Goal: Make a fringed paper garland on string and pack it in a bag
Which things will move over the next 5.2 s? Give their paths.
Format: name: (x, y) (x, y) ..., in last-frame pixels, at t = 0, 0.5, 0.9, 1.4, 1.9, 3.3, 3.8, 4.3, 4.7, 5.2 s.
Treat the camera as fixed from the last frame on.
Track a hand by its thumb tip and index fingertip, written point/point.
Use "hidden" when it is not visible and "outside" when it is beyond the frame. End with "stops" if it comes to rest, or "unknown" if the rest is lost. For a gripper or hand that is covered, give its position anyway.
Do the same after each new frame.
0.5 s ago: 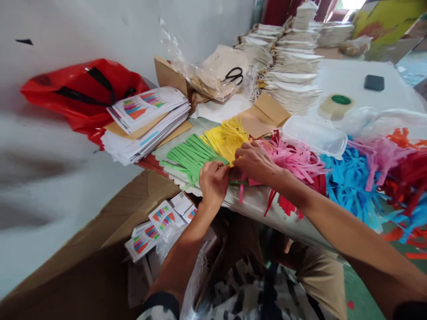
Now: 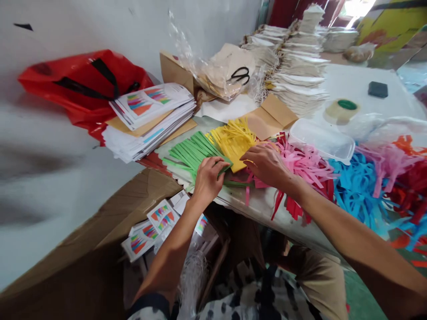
yellow fringed paper tassel sheet: hidden hidden hidden hidden hidden (243, 146) (298, 173) (393, 220) outside outside
left hand: (224, 173)/(231, 166) (220, 172)/(224, 172) (223, 175)/(226, 176) (230, 165)/(232, 164) (234, 158)/(231, 160) (218, 133)/(220, 130) unknown
right hand: (244, 163)/(240, 165) (258, 258)/(254, 268) (239, 169)/(240, 172) (241, 161)/(238, 164) (240, 161)/(239, 164) (257, 148)/(256, 150) unknown

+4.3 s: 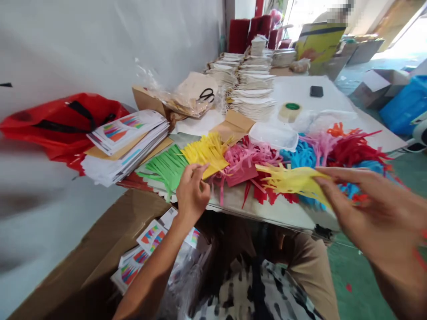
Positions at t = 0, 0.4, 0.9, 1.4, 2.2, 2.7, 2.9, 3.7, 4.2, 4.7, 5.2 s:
yellow fringed paper tassel sheet: (294, 181) (309, 211) (344, 304) (318, 220) (311, 217) (312, 218) (311, 217) (326, 219) (307, 213) (319, 216) (315, 217)
left hand: (205, 181)/(212, 166) (313, 222)/(317, 219) (353, 268)/(319, 251) (324, 243)/(322, 205) (295, 220)/(294, 221) (295, 208)/(287, 214) (294, 206)/(287, 212) (305, 218)/(313, 220) (266, 199)/(269, 205) (312, 223)/(317, 221) (304, 217)/(299, 220)
right hand: (320, 186)/(323, 174) (332, 227)/(333, 217) (361, 284)/(333, 271) (325, 214)/(329, 209) (339, 232)/(328, 226) (333, 220)/(334, 227) (332, 219)/(335, 227) (372, 240)/(353, 218) (342, 246)/(328, 231) (336, 238)/(323, 225) (335, 229)/(334, 229)

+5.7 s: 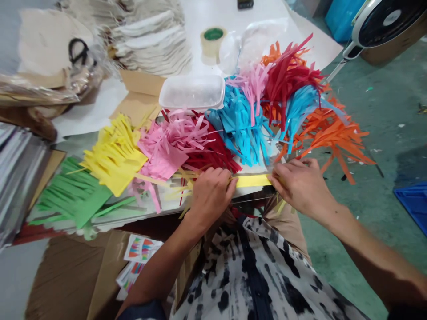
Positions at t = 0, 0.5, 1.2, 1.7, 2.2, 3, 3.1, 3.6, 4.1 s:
left hand: (234, 179)/(228, 184) (222, 177)/(218, 177) (253, 208)/(256, 186) (256, 192)/(257, 187) (253, 186)/(254, 184) (235, 182)/(230, 185) (235, 181)/(230, 186) (248, 188)/(257, 182) (231, 194)/(240, 190)
right hand: (271, 175)/(277, 178) (278, 190)/(266, 186) (275, 191)/(265, 187) (275, 184)/(266, 185) (273, 183)/(267, 184) (277, 181)/(279, 182) (277, 180)/(279, 182) (272, 184)/(260, 183) (293, 191)/(282, 183)

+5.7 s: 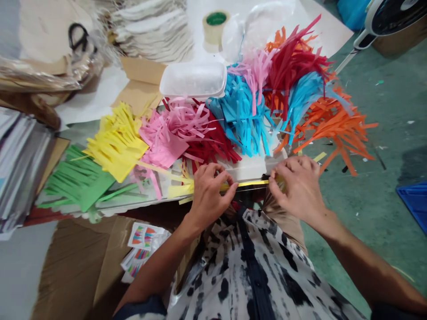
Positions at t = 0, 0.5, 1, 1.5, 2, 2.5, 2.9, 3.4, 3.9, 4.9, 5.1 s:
yellow fringed paper tassel sheet: (252, 183) (245, 185) (254, 189) (252, 183) (225, 219) (220, 216) (217, 217) (210, 211) (142, 187) (150, 207) (152, 206)
left hand: (235, 183)/(230, 185) (220, 190)/(234, 190) (248, 194)/(255, 190) (248, 194)/(254, 183) (239, 201)/(239, 200) (231, 202)/(223, 204) (230, 203)/(223, 202) (219, 188)/(217, 190) (137, 139)/(141, 137) (145, 179)/(148, 166) (142, 174)/(148, 165)
right hand: (271, 178)/(273, 179) (270, 190)/(258, 187) (268, 190)/(261, 193) (260, 181)/(252, 180) (246, 185)/(229, 180) (225, 192)/(217, 190) (227, 189)/(222, 193) (214, 177)/(218, 182) (118, 116)/(122, 132) (206, 93)/(208, 90) (207, 90)/(208, 89)

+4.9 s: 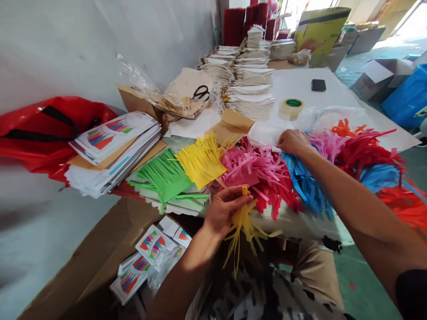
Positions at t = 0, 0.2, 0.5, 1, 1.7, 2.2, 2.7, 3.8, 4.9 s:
yellow fringed paper tassel sheet: (244, 222) (243, 222) (249, 232) (296, 262) (307, 266) (308, 267) (309, 266) (332, 262) (339, 264)
left hand: (252, 199)/(245, 188) (248, 194)/(243, 187) (252, 200)/(244, 196) (295, 235)/(287, 230) (307, 252)/(305, 250) (308, 254)/(309, 255) (312, 258)/(313, 258) (320, 253)/(310, 249) (336, 259)/(332, 260)
right hand: (280, 145)/(280, 143) (282, 144)/(280, 143) (277, 153)/(276, 154) (297, 235)/(292, 226) (313, 252)/(308, 246) (313, 256)/(312, 252) (313, 257)/(312, 255) (329, 252)/(323, 250) (340, 252)/(336, 254)

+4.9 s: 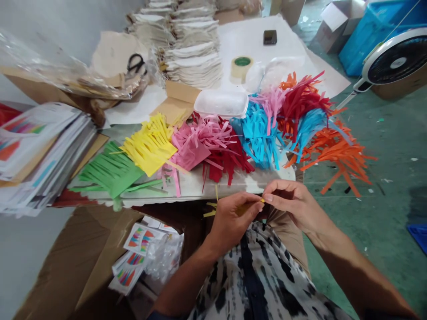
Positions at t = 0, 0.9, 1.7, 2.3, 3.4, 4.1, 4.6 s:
stack of yellow fringed paper: (149, 146) (149, 146) (145, 147) (135, 147) (138, 148) stops
yellow fringed paper tassel sheet: (244, 207) (279, 74) (196, 111) stops
left hand: (263, 204)/(264, 205) (239, 200)/(243, 202) (151, 174)/(155, 171) (141, 172)/(147, 171) (139, 173)/(141, 174) (141, 170)/(147, 173) (147, 169)/(148, 176)
right hand: (265, 197)/(267, 199) (278, 101)/(274, 88) (212, 110)/(219, 114) (150, 165)/(142, 168) (151, 167)/(153, 170) (153, 169)/(147, 172) (143, 171)/(150, 169)

